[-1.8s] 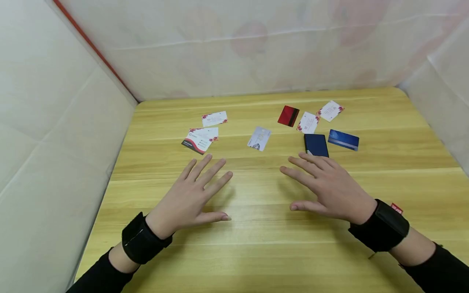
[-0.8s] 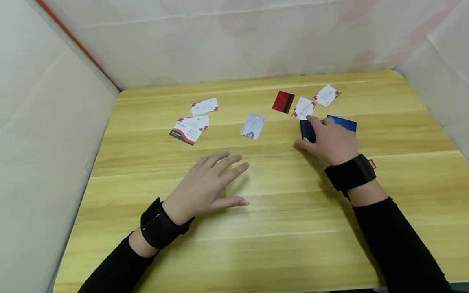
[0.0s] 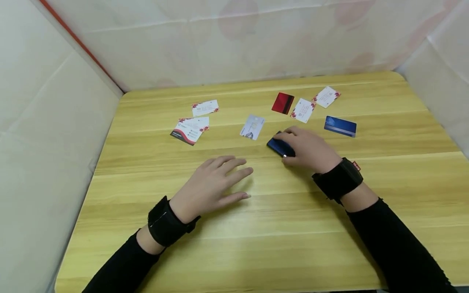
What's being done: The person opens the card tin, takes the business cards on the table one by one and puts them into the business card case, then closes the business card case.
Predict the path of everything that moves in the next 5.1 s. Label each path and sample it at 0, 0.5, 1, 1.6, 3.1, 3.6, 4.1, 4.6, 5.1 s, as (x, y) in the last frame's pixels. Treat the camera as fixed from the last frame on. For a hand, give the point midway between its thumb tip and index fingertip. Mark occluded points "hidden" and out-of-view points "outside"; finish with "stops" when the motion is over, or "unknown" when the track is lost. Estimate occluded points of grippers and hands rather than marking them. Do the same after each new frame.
navy blue business card case: (282, 146) (260, 171) (256, 186) (257, 188) (254, 191) (254, 186) stops
left hand: (253, 185) (253, 186) (251, 196) (254, 196) (247, 184) (251, 187) (247, 189) stops
right hand: (282, 149) (256, 173) (252, 185) (252, 190) (251, 189) (254, 182) (255, 182) (258, 185) (276, 153)

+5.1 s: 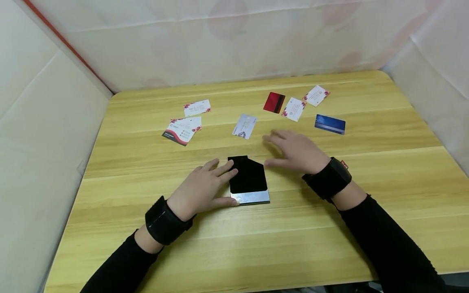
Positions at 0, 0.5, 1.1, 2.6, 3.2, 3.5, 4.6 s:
white business card with red flowers: (294, 109) (294, 109) (274, 153) (263, 153) (264, 153) (271, 152) (253, 161)
right hand: (268, 152) (288, 134) (283, 165) (277, 146) (270, 148) (269, 142) (261, 156)

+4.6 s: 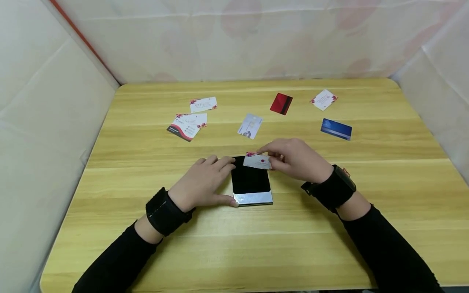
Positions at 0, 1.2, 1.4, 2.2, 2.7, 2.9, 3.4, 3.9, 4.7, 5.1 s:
white business card with red flowers: (259, 161) (251, 183) (251, 184) (251, 187) stops
blue VIP card: (336, 129) (336, 129) (336, 129) (336, 129) (336, 129) (336, 129) (336, 129) (336, 129) (338, 125) (299, 133)
right hand: (266, 157) (257, 176) (257, 178) (256, 183) (256, 185) (256, 189) (257, 190) (257, 181) (317, 134) (292, 146)

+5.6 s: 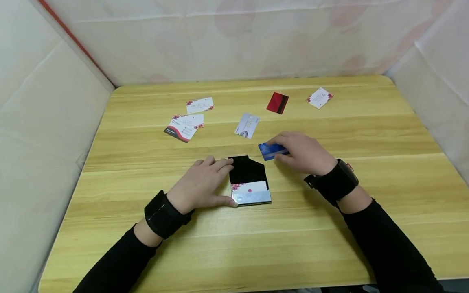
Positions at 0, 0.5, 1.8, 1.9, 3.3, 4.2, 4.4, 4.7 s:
blue VIP card: (273, 151) (277, 153) (273, 146) (272, 144) (263, 161) (249, 184) (249, 185) (249, 188)
right hand: (275, 152) (281, 153) (280, 138) (279, 138) (270, 153) (253, 178) (252, 180) (252, 185)

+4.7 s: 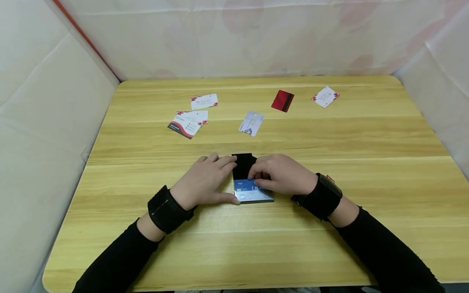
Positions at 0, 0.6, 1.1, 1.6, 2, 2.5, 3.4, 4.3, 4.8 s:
silver VIP card: (251, 123) (251, 123) (251, 123) (251, 123) (251, 123) (251, 123) (263, 138) (265, 145) (266, 145)
right hand: (255, 183) (255, 185) (256, 185) (256, 186) (256, 174) (250, 151) (269, 154) (274, 148) (274, 146)

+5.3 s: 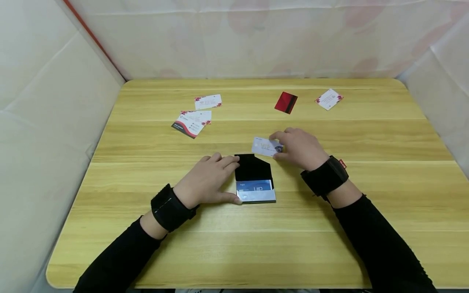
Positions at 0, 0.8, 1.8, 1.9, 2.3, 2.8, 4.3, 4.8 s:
silver VIP card: (267, 147) (268, 149) (262, 148) (261, 151) (258, 161) (255, 168) (254, 170) (253, 180)
right hand: (276, 149) (278, 152) (274, 143) (273, 145) (270, 154) (266, 161) (264, 166) (263, 175)

